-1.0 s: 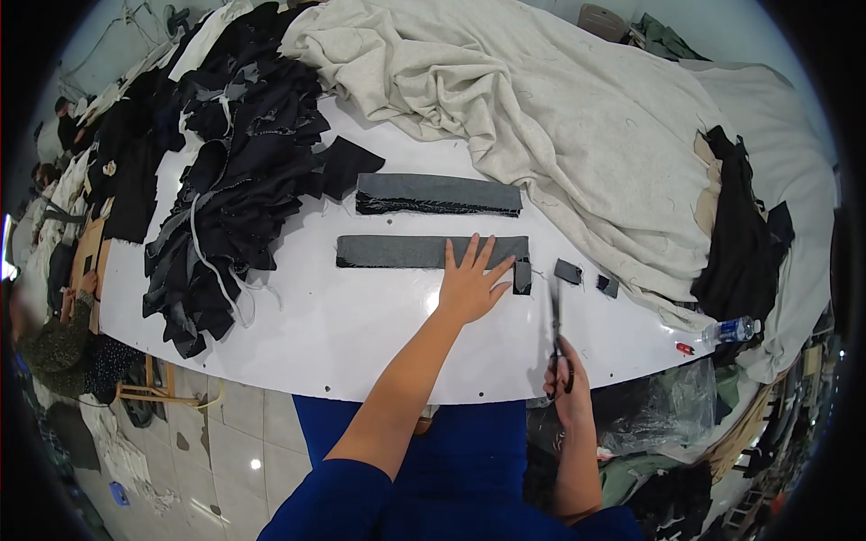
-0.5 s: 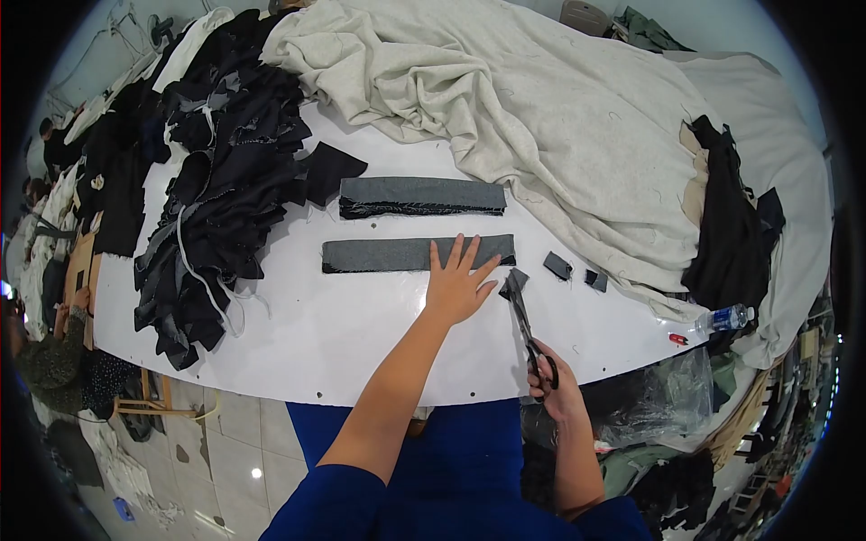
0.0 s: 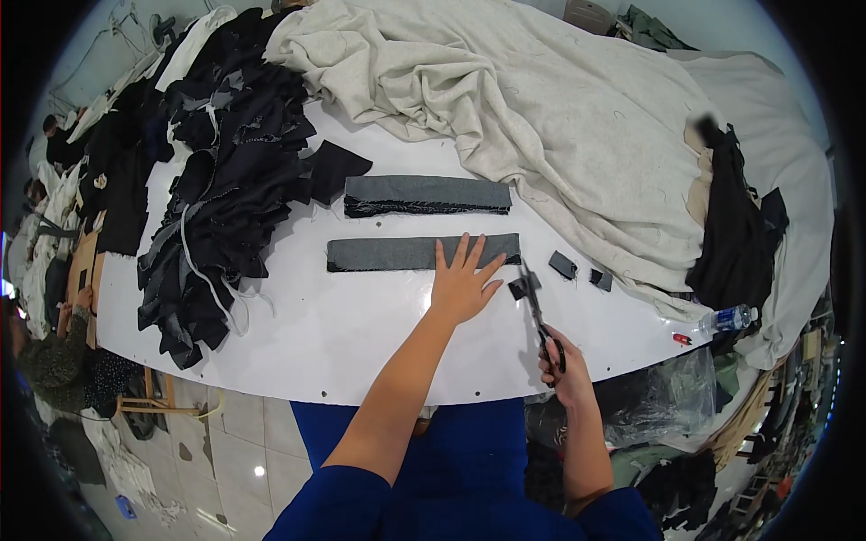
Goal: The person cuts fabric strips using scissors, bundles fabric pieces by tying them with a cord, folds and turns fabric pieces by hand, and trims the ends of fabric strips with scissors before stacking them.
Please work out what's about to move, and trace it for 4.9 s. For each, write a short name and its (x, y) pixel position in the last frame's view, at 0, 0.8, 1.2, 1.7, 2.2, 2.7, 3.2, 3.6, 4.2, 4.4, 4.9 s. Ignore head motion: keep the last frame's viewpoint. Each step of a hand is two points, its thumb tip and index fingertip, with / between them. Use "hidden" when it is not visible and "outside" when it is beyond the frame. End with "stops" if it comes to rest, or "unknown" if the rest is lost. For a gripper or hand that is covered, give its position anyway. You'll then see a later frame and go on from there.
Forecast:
black tailor's scissors: (541, 326) (524, 321) (521, 311) (516, 308) (517, 308) (517, 307) (516, 306) (516, 303) (514, 296) (515, 297) (577, 290)
right hand: (547, 340)/(543, 327) (525, 337)/(523, 321) (515, 322)/(519, 310) (498, 317)/(509, 329) (500, 321)/(511, 332) (503, 322)/(510, 329) (507, 327)/(512, 331) (498, 315)/(509, 324) (500, 317)/(511, 321) (503, 319)/(511, 320) (559, 316)/(586, 297)

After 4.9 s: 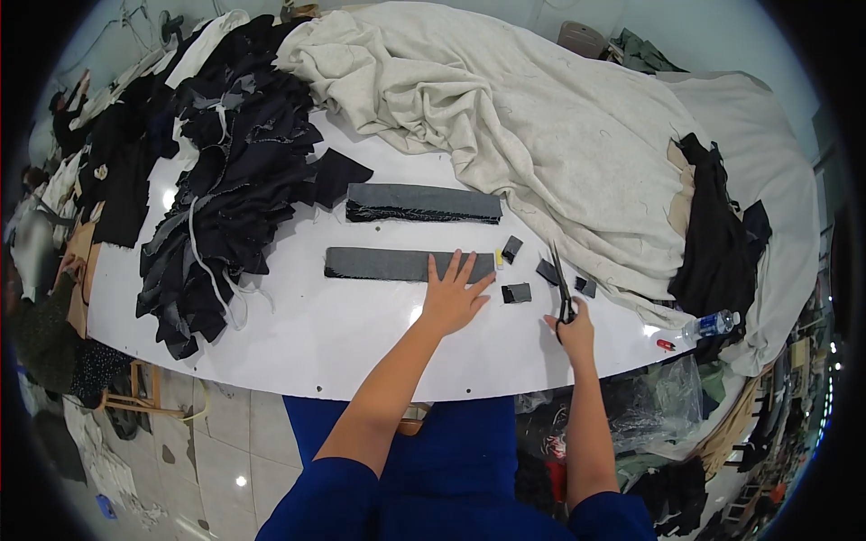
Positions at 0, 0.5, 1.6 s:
grey denim strip: (410, 265) (410, 265) (428, 196)
left hand: (488, 300)/(494, 274) (322, 275)/(313, 266) (351, 192)/(348, 196)
right hand: (545, 319)/(572, 301) (506, 290)/(515, 292) (502, 197)/(509, 185)

